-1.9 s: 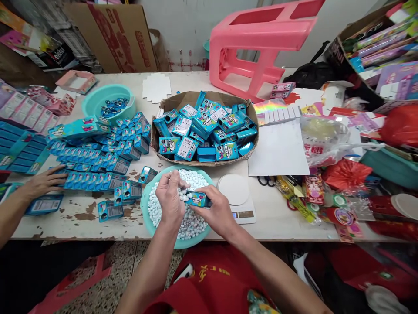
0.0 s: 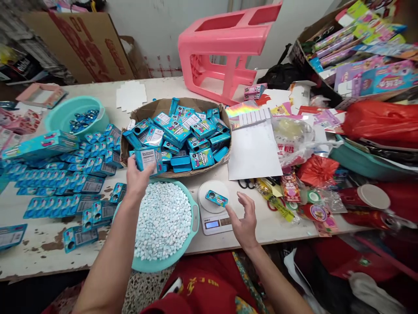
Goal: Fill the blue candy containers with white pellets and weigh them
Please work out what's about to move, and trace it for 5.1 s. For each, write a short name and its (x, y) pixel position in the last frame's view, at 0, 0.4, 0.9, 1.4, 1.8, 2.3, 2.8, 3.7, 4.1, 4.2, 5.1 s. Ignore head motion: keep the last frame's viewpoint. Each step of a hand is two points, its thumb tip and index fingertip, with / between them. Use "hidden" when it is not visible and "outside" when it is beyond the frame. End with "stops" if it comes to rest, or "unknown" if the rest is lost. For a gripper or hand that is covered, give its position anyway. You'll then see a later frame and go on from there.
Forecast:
blue candy tin: (147, 160) (177, 221) (181, 272) (169, 241) (145, 234) (144, 226) (143, 221) (152, 227) (160, 228) (165, 230) (160, 228)
left hand: (158, 168)/(147, 159) (170, 234)/(170, 210) (167, 213)/(165, 205) (142, 206)/(142, 210) (115, 213)/(120, 219) (121, 202)/(128, 212) (111, 203)/(125, 213) (128, 207)/(135, 210) (129, 205)/(138, 202) (150, 204)/(154, 199) (130, 211)/(133, 213)
right hand: (227, 207)/(236, 194) (181, 234)/(189, 210) (177, 284)/(184, 260) (161, 252)/(170, 235) (139, 240)/(143, 226) (137, 232)/(140, 218) (135, 231)/(139, 216) (144, 235)/(149, 220) (154, 238)/(160, 221) (160, 238)/(166, 221) (157, 234)/(159, 220)

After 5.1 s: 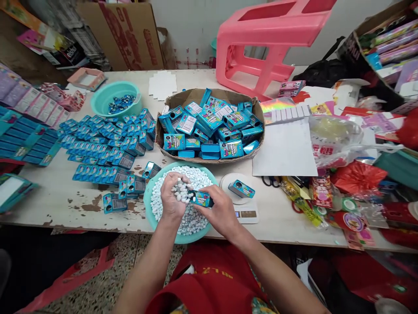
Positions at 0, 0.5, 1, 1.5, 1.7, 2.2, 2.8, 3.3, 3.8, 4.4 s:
blue candy tin: (200, 199) (199, 197) (196, 196) (201, 194) (206, 194) (216, 195) (256, 238) (286, 219) (283, 208) (281, 208)
left hand: (178, 177)/(180, 180) (186, 170)/(189, 178) (188, 168)/(189, 174) (179, 174)/(182, 180) (181, 187)/(183, 189) (102, 202)/(91, 201) (202, 187)/(203, 183) (216, 179)/(214, 174) (199, 183)/(195, 186) (208, 160)/(211, 176)
right hand: (196, 204)/(199, 192) (194, 203)/(198, 191) (192, 200)/(196, 189) (195, 200)/(199, 188) (199, 199)/(204, 188) (207, 199)/(212, 188) (255, 244)/(261, 230) (290, 221)/(298, 217) (284, 208)/(297, 207) (234, 193)/(239, 182)

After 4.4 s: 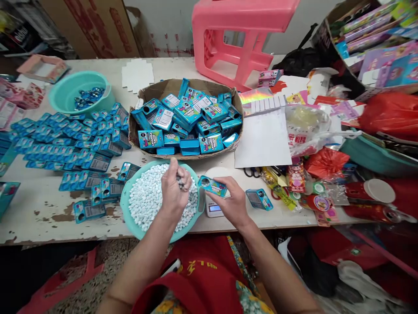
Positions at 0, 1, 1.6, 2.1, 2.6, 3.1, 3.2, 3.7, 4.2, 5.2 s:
blue candy tin: (213, 187) (227, 183) (227, 185) (227, 185) (227, 185) (232, 186) (232, 185) (229, 181) (94, 220) (99, 217)
blue candy tin: (259, 200) (259, 200) (259, 200) (259, 200) (259, 200) (259, 200) (259, 200) (261, 200) (244, 190) (223, 187)
left hand: (176, 160)/(181, 177) (171, 180)/(170, 186) (182, 188)/(179, 181) (172, 188)/(170, 185) (211, 185)/(212, 183) (229, 182)/(233, 181) (229, 182)/(233, 181) (227, 185)/(229, 177) (97, 219)/(84, 217) (178, 192)/(175, 193)
right hand: (208, 192)/(213, 180) (227, 185)/(231, 178) (254, 208)/(257, 200) (254, 214)/(254, 210) (247, 205)/(247, 200) (239, 190)/(240, 182) (239, 190)/(241, 182) (258, 199)/(273, 193) (240, 193)/(252, 186) (244, 196)/(248, 191)

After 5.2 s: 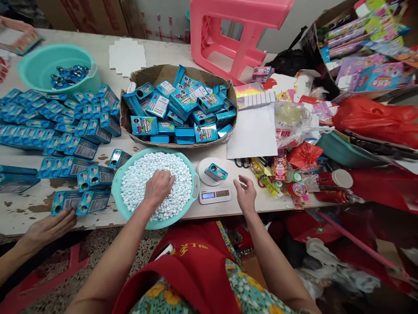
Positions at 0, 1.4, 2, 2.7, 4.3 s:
blue candy tin: (216, 173) (175, 175) (218, 168) stops
blue candy tin: (144, 126) (144, 126) (144, 125) (170, 165) (183, 183)
left hand: (173, 177)/(170, 179) (147, 143)/(151, 157) (145, 127)/(132, 111) (154, 157)/(152, 148) unknown
right hand: (236, 181)/(239, 176) (171, 182)/(174, 169) (217, 169)/(221, 163) (196, 174)/(206, 154) (175, 190)/(181, 179)

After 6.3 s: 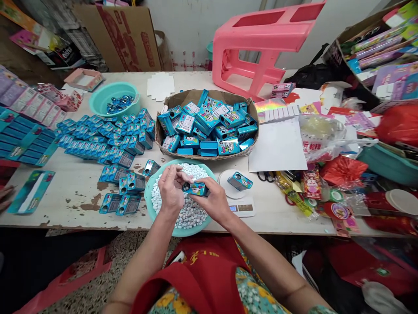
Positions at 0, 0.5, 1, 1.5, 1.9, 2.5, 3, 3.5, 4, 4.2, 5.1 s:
blue candy tin: (195, 188) (216, 189) (204, 188) (195, 190) (192, 191) (188, 185) (185, 187) (188, 191) (200, 191) (268, 182) (302, 212)
left hand: (172, 166)/(179, 169) (195, 173)/(190, 170) (180, 167)/(179, 172) (174, 164)/(176, 171) (173, 161)/(174, 169) (168, 159)/(171, 168) (166, 161)/(167, 173) (166, 164)/(166, 176) (174, 161)/(173, 171) (179, 170)/(178, 173) (243, 176)/(249, 175)
right hand: (192, 196)/(194, 185) (213, 196)/(217, 185) (202, 194)/(205, 185) (190, 196)/(193, 186) (188, 194)/(190, 184) (185, 192)/(187, 181) (182, 194)/(183, 184) (182, 198)/(187, 186) (200, 201)/(204, 186) (266, 192)/(270, 178) (304, 213)/(305, 207)

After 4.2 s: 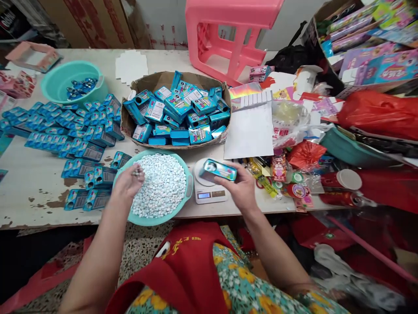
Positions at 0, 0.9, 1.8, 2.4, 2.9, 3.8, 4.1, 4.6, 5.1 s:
blue candy tin: (211, 170) (211, 170) (211, 170) (211, 170) (213, 170) (99, 160) stops
blue candy tin: (219, 171) (260, 196) (253, 193) (247, 190) (256, 195) (208, 168) (208, 170) (208, 170) (197, 169)
left hand: (137, 164)/(136, 167) (209, 166)/(215, 165) (156, 181)/(155, 181) (181, 164)/(178, 167) (210, 169)/(210, 168) (98, 160)/(95, 165) (119, 164)/(121, 168) (159, 173)/(156, 175) (131, 162)/(134, 168)
right hand: (215, 181)/(222, 167) (261, 197)/(264, 191) (252, 193)/(256, 188) (246, 191)/(251, 186) (255, 196)/(260, 191) (206, 171)/(213, 165) (205, 173)/(213, 166) (222, 177)/(226, 173) (192, 175)/(198, 165)

